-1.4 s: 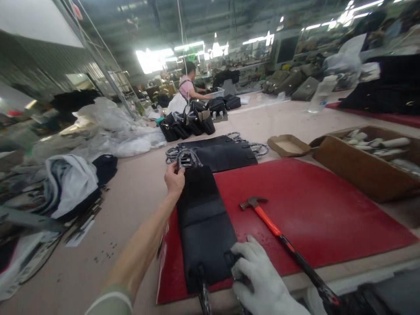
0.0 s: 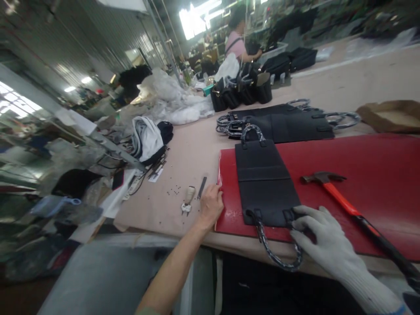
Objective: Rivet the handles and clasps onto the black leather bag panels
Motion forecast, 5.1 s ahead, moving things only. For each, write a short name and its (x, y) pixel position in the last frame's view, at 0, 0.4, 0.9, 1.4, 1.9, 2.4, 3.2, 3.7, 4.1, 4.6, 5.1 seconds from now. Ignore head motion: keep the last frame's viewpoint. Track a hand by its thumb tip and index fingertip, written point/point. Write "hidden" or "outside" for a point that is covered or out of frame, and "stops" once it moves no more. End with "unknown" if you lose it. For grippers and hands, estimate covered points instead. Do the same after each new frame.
claw hammer with orange and black handle: (345, 203) (345, 203) (345, 203) (345, 203) (345, 203) (345, 203) (345, 203) (345, 203) (349, 209) (351, 202) (360, 204)
flat dark metal punch: (201, 187) (203, 183) (205, 185) (220, 203) (249, 205) (254, 213) (257, 215) (262, 211) (264, 211) (266, 210) (269, 209)
left hand: (218, 192)/(221, 187) (203, 190)/(203, 189) (214, 186)/(209, 185) (228, 204)/(227, 200) (256, 207)/(256, 203) (262, 214)/(265, 212) (264, 215)/(270, 213) (267, 213)/(272, 212) stops
right hand: (294, 229)/(298, 228) (297, 231)/(298, 231) (297, 232)/(298, 231) (296, 231)/(298, 231) (297, 230)/(298, 231) (297, 230)/(297, 230) (297, 230)/(298, 230) (300, 231)/(297, 228) (357, 225)/(361, 217) (348, 206)/(346, 211) (369, 226)/(363, 230)

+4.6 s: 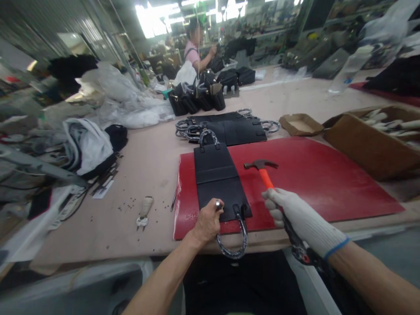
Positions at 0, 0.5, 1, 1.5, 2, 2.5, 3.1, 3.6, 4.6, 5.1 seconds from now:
claw hammer with orange and black handle: (270, 187) (267, 189) (252, 191) (244, 194) (245, 195) (245, 195) (244, 194) (244, 194) (279, 188) (268, 218)
flat dark metal punch: (219, 206) (220, 204) (218, 206) (216, 212) (207, 205) (212, 208) (215, 207) (219, 206) (226, 204) (226, 209)
right hand: (268, 191)/(267, 195) (269, 205)/(270, 208) (250, 199)/(255, 206) (241, 202)/(247, 204) (240, 202)/(247, 204) (240, 201)/(247, 204) (240, 202)/(247, 204) (241, 201)/(247, 203) (273, 199)/(280, 210) (273, 222)/(279, 228)

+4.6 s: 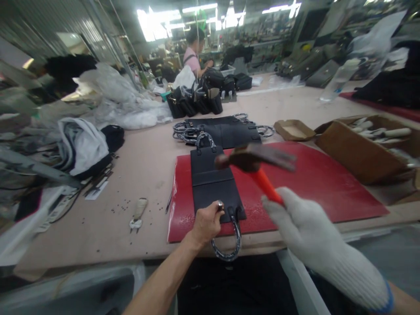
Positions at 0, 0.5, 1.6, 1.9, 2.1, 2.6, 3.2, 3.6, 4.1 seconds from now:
claw hammer with orange and black handle: (270, 191) (260, 220) (236, 196) stops
flat dark metal punch: (220, 207) (221, 212) (163, 188) (155, 197) (155, 197) (154, 200) stops
thin metal hole punch: (169, 203) (169, 203) (169, 203) (169, 203) (169, 203) (170, 197) (201, 204) (212, 199) (213, 200)
left hand: (219, 211)/(223, 208) (220, 212)/(224, 208) (172, 186)/(170, 186) (158, 200)/(156, 200) (165, 197)/(164, 199) (168, 202)/(167, 202) (202, 198)/(196, 193) (216, 198)/(211, 197) (217, 200)/(212, 199)
right hand: (264, 202)/(271, 212) (265, 224)/(271, 230) (233, 206)/(241, 206) stops

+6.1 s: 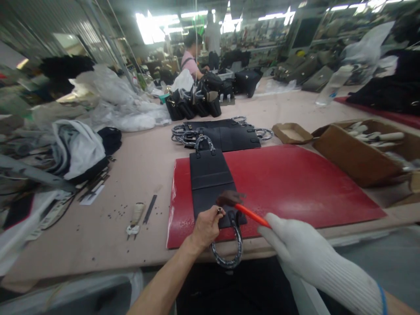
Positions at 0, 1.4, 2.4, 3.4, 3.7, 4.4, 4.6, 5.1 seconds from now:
claw hammer with orange and black handle: (259, 220) (236, 197) stops
flat dark metal punch: (150, 209) (150, 209) (153, 204) (186, 210) (183, 212) (186, 206) (205, 209) (206, 210)
thin metal hole punch: (220, 211) hidden (164, 218) stops
left hand: (219, 212)/(225, 212) (152, 203)/(147, 205) (159, 194)/(153, 199) (189, 209)/(184, 206) (183, 215)/(179, 209) (188, 210)/(184, 204) (205, 212)/(203, 205) (205, 213)/(203, 207)
right hand: (261, 223)/(265, 229) (232, 208)/(240, 209) stops

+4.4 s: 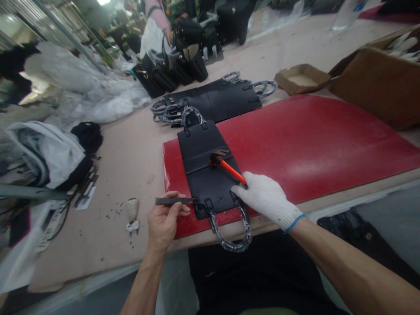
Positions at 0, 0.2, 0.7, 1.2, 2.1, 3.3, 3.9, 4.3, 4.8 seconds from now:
claw hammer with orange and black handle: (238, 175) (238, 175) (238, 176) (237, 175) (237, 176) (256, 195) (236, 176) stops
flat dark metal punch: (175, 200) (198, 199) (201, 199) (205, 198) (208, 194) (215, 195) (214, 199) (211, 201) (210, 197)
left hand: (181, 201)/(178, 194) (202, 201)/(199, 193) (204, 200)/(202, 193) (208, 199)/(210, 196) (210, 196)/(214, 194) (215, 199)/(220, 195) (215, 202)/(220, 198) (213, 203)/(214, 198) (213, 198)/(215, 195)
right hand: (235, 186)/(246, 187) (236, 186)/(246, 187) (236, 186)/(245, 186) (236, 186)/(246, 187) (236, 187)/(246, 186) (261, 202)/(274, 212) (237, 187)/(245, 188) stops

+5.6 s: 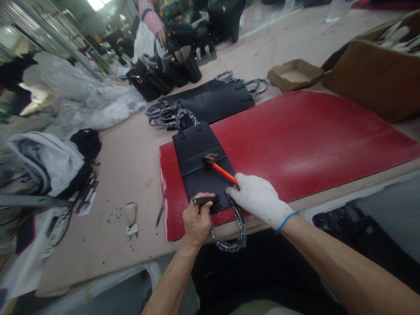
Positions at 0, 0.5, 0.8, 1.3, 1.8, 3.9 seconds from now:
claw hammer with orange and black handle: (229, 177) (229, 177) (230, 177) (243, 187) (246, 198) (231, 177)
flat dark metal punch: (205, 200) (209, 199) (211, 198) (213, 194) (215, 198) hidden
left hand: (208, 200)/(209, 196) (212, 200)/(214, 195) (212, 199)/(216, 196) stops
right hand: (231, 188)/(238, 187) (231, 188)/(238, 187) (231, 186)/(238, 187) (247, 197)/(252, 203) (256, 205)/(266, 212) (228, 189)/(236, 187)

